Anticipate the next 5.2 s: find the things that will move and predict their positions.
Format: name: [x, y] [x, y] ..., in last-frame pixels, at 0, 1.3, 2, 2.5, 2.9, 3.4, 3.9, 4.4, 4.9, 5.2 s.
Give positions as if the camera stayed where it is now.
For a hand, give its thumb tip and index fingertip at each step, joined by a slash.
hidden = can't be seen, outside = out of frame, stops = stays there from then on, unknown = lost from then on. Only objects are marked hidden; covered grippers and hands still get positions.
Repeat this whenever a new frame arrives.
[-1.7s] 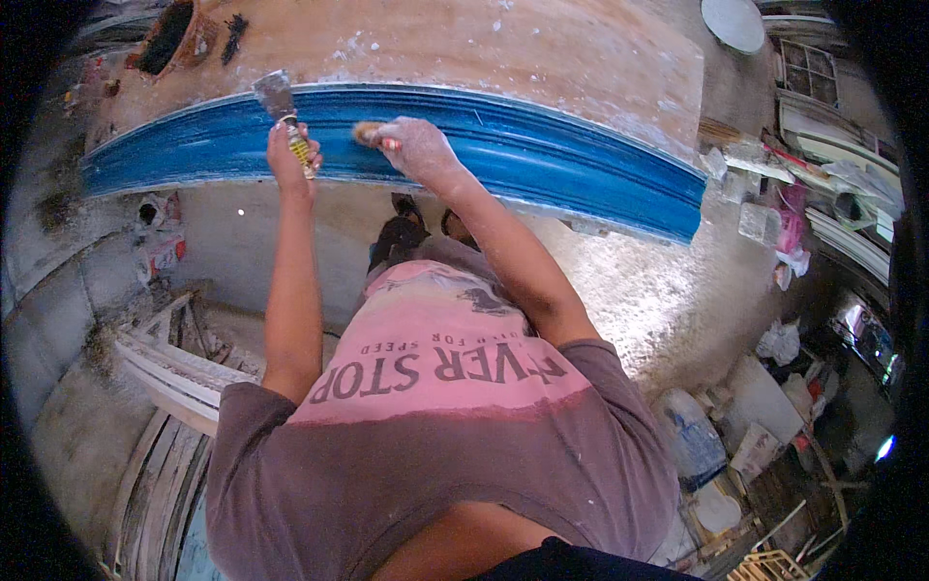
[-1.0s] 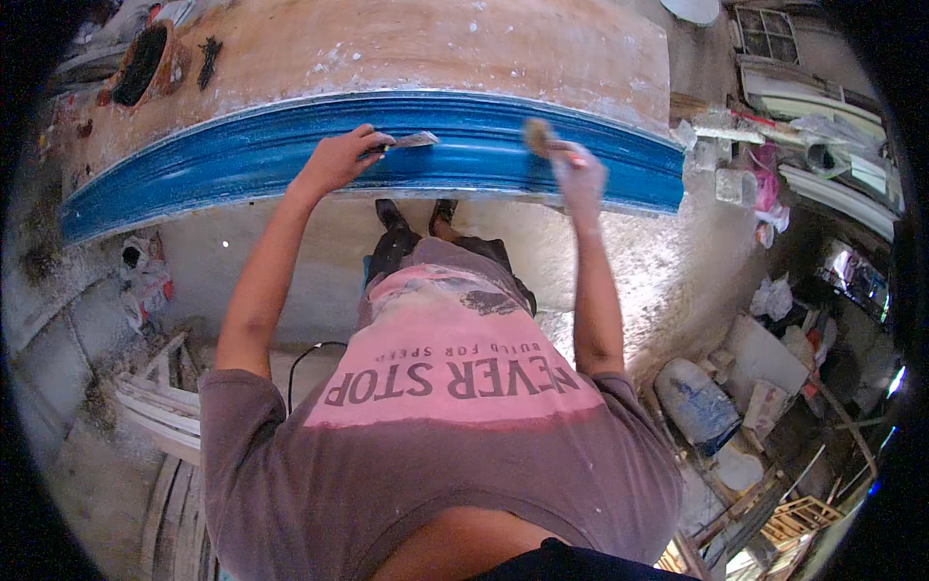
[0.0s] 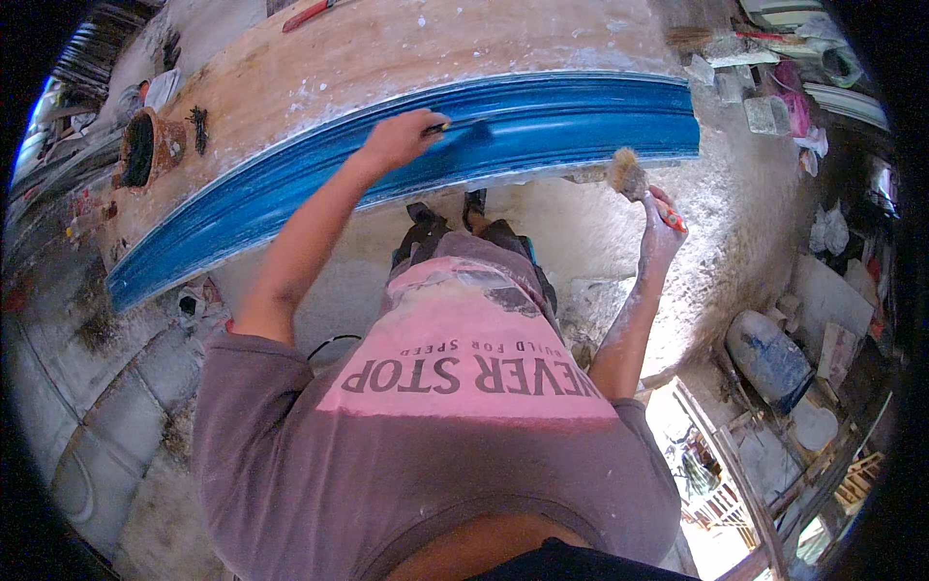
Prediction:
metal putty knife with yellow-black handle: [440, 129] [586, 110] [439, 107] [440, 110] [508, 96] [519, 87] [528, 92] [500, 86] [571, 84] [456, 75]
paintbrush with red-tipped handle: [647, 195] [683, 207] [700, 128] [706, 215] [707, 204] [696, 202] [692, 214] [690, 206] [677, 172] [533, 126]
left hand: [433, 138]/[438, 121] [580, 113]/[581, 105] [425, 123]/[435, 106] [421, 121]/[434, 107] [491, 104]/[499, 97] [504, 93]/[516, 85] [515, 99]/[520, 91] [496, 96]/[493, 93] [574, 95]/[565, 90] [462, 89]/[457, 86]
right hand: [648, 195]/[651, 190] [684, 212]/[685, 207] [695, 121]/[692, 120] [710, 213]/[710, 212] [711, 205]/[712, 204] [703, 201]/[704, 201] [699, 214]/[699, 213] [695, 206]/[696, 205] [680, 170]/[681, 167] [546, 120]/[549, 117]

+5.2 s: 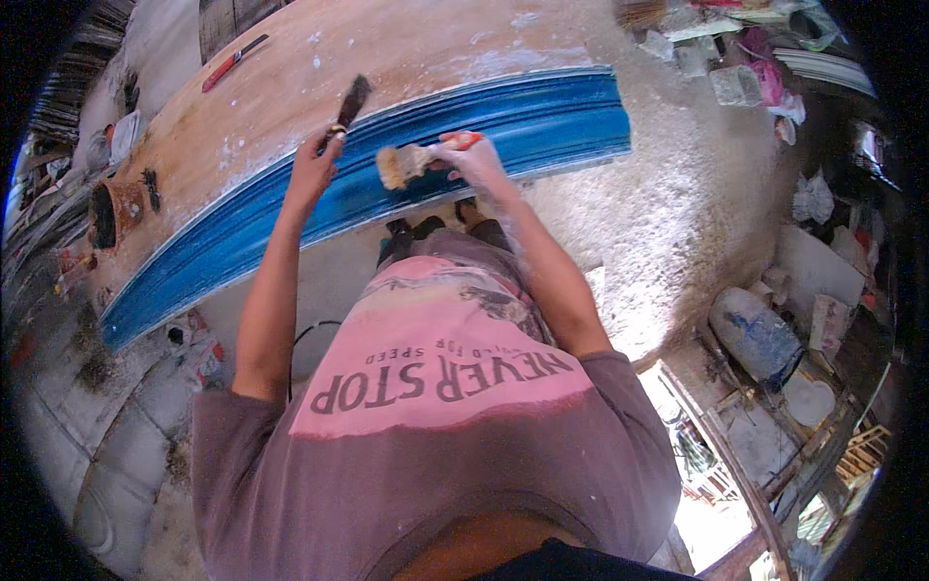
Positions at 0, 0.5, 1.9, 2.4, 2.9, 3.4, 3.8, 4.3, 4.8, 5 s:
metal putty knife with yellow-black handle: [341, 123] [525, 93] [442, 120] [419, 123] [389, 145] [546, 90] [415, 119] [331, 151] [272, 170] [354, 138]
paintbrush with red-tipped handle: [427, 155] [411, 150] [247, 221] [242, 226] [240, 227] [242, 226] [243, 225] [248, 225] [250, 269] [268, 345]
left hand: [346, 139]/[347, 132] [389, 173]/[354, 145] [275, 206]/[260, 220] [269, 205]/[251, 233] [270, 207]/[251, 238] [273, 204]/[253, 235] [274, 203]/[254, 235] [274, 203]/[255, 233] [272, 248]/[260, 263] [280, 322]/[278, 335]
right hand: [436, 148]/[446, 140] [536, 106]/[519, 80] [454, 112]/[430, 116] [430, 126]/[412, 123] [403, 145]/[386, 138] [555, 94]/[533, 83] [435, 115]/[413, 117] [340, 149]/[329, 151] [278, 173]/[275, 171] [352, 144]/[345, 141]

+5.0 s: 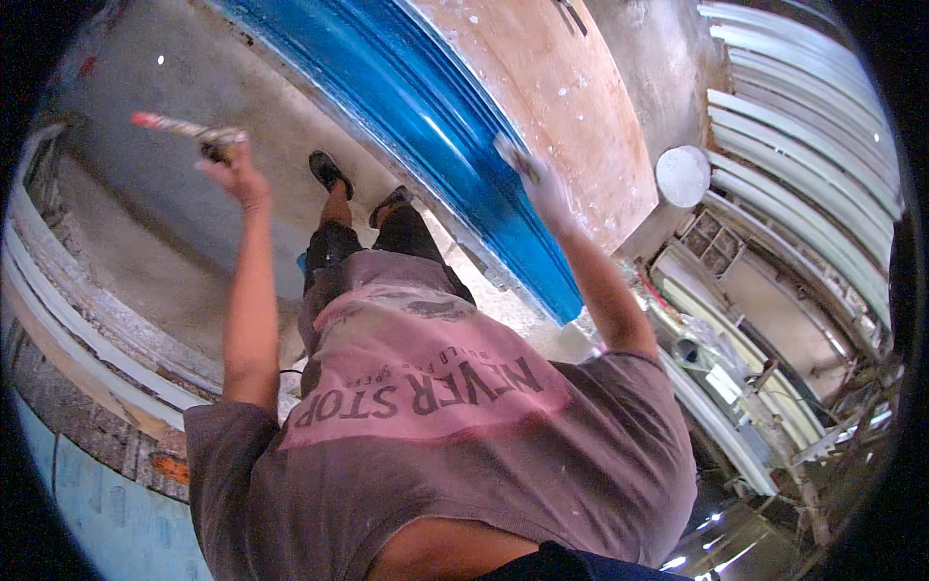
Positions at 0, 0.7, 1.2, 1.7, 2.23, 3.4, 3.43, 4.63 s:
metal putty knife with yellow-black handle: [521, 163] [411, 21] [348, 74] [290, 23] [294, 22] [297, 52] [301, 59] [311, 52]
paintbrush with red-tipped handle: [195, 132] [152, 140] [123, 176] [97, 134] [120, 48] outside outside outside
left hand: [243, 134]/[212, 135] [190, 141]/[170, 142] [153, 169]/[141, 175] [121, 125]/[115, 132] [138, 48]/[133, 52] [193, 13]/outside [196, 14]/outside [184, 8]/outside
right hand: [517, 164]/[511, 150] [408, 22]/[405, 14] [357, 85]/[343, 64] [299, 29]/[287, 13] [283, 25]/[296, 35] [280, 41]/[281, 62] [282, 44]/[283, 65] [291, 63]/[305, 46]

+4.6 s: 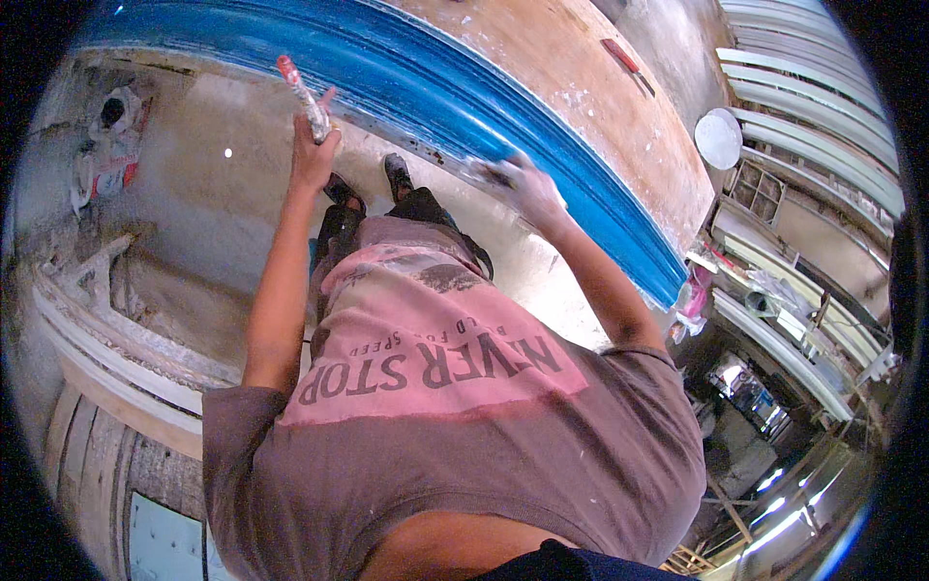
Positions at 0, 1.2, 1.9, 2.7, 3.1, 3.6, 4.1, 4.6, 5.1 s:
metal putty knife with yellow-black handle: [499, 174] [277, 46] [312, 75] [269, 54] [296, 69] [225, 60] [233, 56] [278, 61] [144, 27]
paintbrush with red-tipped handle: [308, 102] [180, 170] [154, 175] [143, 161] [115, 166] [105, 138] [93, 134] [92, 134] [83, 129]
left hand: [336, 134]/[328, 98] [208, 174]/[197, 158] [180, 168]/[177, 154] [172, 156]/[168, 140] [138, 157]/[137, 140] [126, 128]/[127, 111] [110, 125]/[110, 111] [110, 127]/[108, 118] [99, 123]/[101, 107]
right hand: [489, 186]/[487, 166] [281, 61]/[281, 55] [304, 80]/[309, 63] [267, 61]/[267, 49] [279, 75]/[279, 53] [230, 66]/[218, 58] [224, 65]/[224, 51] [271, 74]/[271, 61] [137, 38]/[149, 31]

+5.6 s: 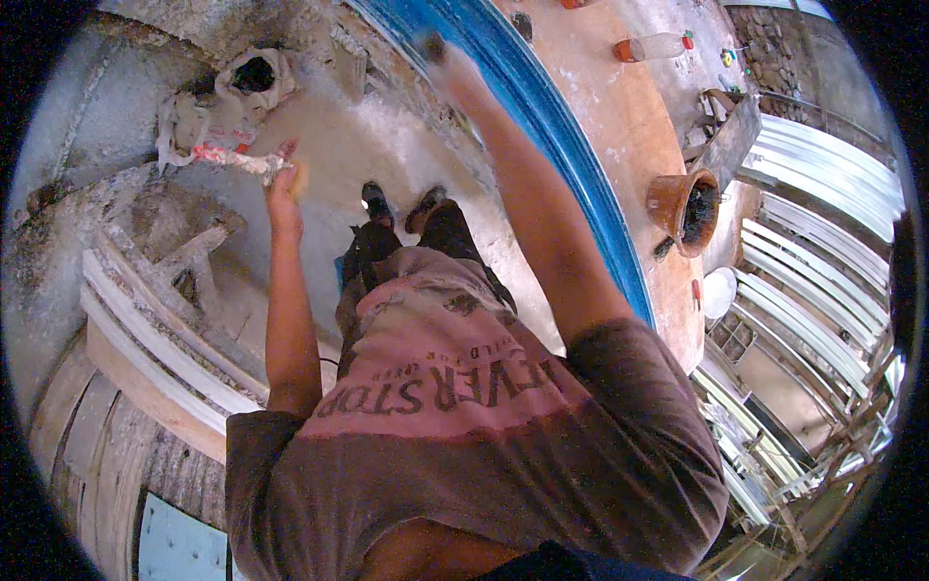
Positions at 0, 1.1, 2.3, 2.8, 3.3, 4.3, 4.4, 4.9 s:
metal putty knife with yellow-black handle: [437, 57] [380, 36] outside outside [412, 22] [469, 85] [494, 113] [457, 57]
paintbrush with red-tipped handle: [253, 164] [223, 85] outside outside outside outside stops
left hand: [293, 171]/[288, 144] [261, 87]/[263, 66] outside outside outside outside stops
right hand: [431, 69]/[437, 60] [384, 39]/[363, 17] outside outside [402, 37]/[418, 16] [460, 92]/[472, 80] [483, 123]/[492, 107] [469, 78]/[457, 60]

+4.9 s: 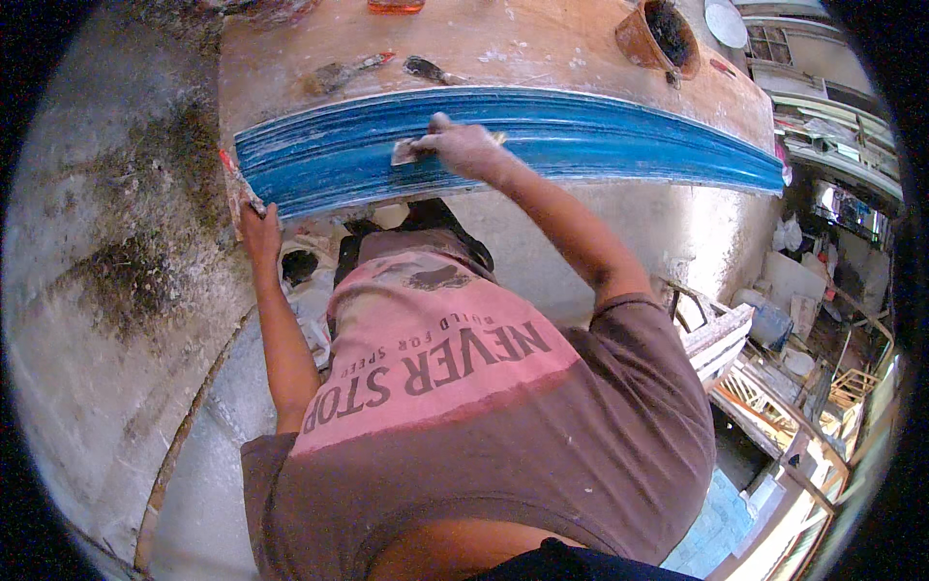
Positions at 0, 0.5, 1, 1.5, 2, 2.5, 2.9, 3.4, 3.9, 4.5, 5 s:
metal putty knife with yellow-black handle: [425, 145] [391, 146] [271, 169] [414, 137] [500, 130] [504, 130] [670, 145] [566, 131] [697, 154] [682, 155] [624, 145]
paintbrush with red-tipped handle: [244, 186] [234, 202] [238, 233] [236, 257] [228, 203] [272, 173] [339, 203] [453, 126] [565, 125] [581, 153] [552, 170]
left hand: [270, 203]/[249, 197] [266, 208]/[248, 205] [269, 235]/[248, 224] [259, 252]/[241, 242] [261, 210]/[256, 188] [302, 182]/[296, 164] [377, 192]/[358, 173] [471, 152]/[440, 136] [570, 153]/[555, 142] [604, 170]/[587, 152] [579, 176]/[551, 165]
right hand: [451, 150]/[427, 146] [427, 142]/[396, 147] [298, 163]/[277, 170] [406, 147]/[404, 141] [486, 142]/[487, 136] [509, 136]/[507, 125] [665, 151]/[661, 141] [576, 135]/[569, 133] [695, 157]/[692, 148] [692, 159]/[678, 149] [640, 145]/[622, 139]

